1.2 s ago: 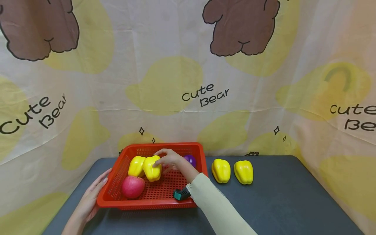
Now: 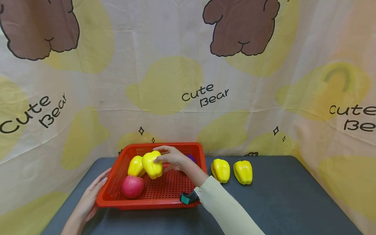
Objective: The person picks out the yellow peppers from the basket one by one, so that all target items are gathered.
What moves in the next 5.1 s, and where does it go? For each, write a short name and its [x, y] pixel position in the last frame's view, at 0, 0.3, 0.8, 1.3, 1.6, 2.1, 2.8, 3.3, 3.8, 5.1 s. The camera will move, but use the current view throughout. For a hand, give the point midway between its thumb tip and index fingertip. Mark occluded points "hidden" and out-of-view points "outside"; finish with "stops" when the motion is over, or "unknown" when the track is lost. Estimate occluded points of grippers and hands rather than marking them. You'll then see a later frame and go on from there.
yellow bell pepper: [153, 164] [153, 164] [154, 165] [155, 164] [158, 164] [162, 164] [168, 165] [172, 166] [178, 166] [190, 169]
right hand: [151, 157] [152, 156] [152, 156] [154, 154] [157, 154] [163, 155] [169, 156] [173, 157] [179, 157] [192, 160]

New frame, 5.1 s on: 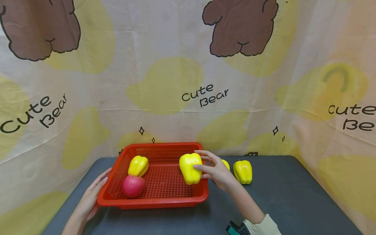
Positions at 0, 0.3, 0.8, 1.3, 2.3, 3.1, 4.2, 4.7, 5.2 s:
yellow bell pepper: [190, 168] [194, 169] [199, 171] [205, 173] [214, 175] [219, 177] [223, 178] [224, 180] [225, 183]
right hand: [192, 159] [196, 160] [202, 162] [207, 163] [217, 165] [222, 168] [226, 170] [227, 171] [227, 174]

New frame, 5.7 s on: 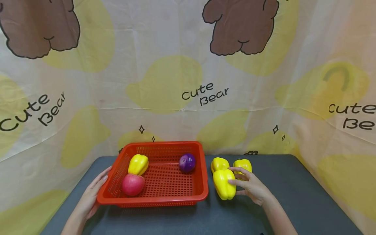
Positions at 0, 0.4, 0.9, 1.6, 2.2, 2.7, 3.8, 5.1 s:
yellow bell pepper: [224, 184] [225, 187] [226, 188] [226, 188] [226, 189] [226, 191] stops
right hand: [226, 175] [227, 177] [227, 179] [227, 180] [227, 180] [227, 183] [228, 185] [238, 181]

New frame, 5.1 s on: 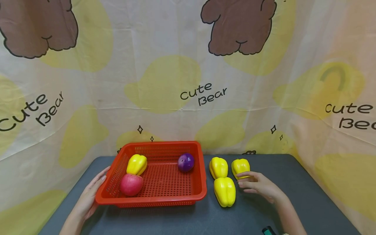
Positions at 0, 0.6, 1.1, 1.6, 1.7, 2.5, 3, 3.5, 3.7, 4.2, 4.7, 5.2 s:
right hand: [236, 180] [239, 180] [239, 181] [236, 181] [235, 181] [221, 186] [210, 190] [198, 186] [193, 182] [181, 171] [174, 162] [169, 155]

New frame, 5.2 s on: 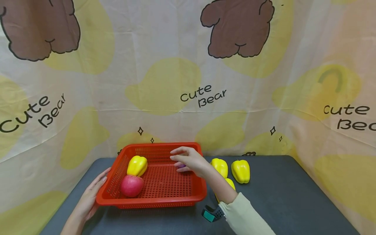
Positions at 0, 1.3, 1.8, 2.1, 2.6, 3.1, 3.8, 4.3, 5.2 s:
right hand: [169, 156] [152, 155] [146, 156] [144, 155] [142, 156] [141, 157] [138, 157] [138, 160] [139, 162]

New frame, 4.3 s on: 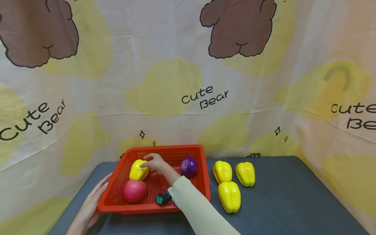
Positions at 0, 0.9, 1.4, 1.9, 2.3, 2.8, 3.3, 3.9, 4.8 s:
yellow bell pepper: [139, 170] [139, 171] [139, 170] [140, 169] [140, 168] [139, 165] [140, 161] [142, 160] [144, 159]
right hand: [139, 163] [141, 166] [140, 166] [140, 164] [140, 162] [139, 158] [140, 153] [141, 152] [144, 150]

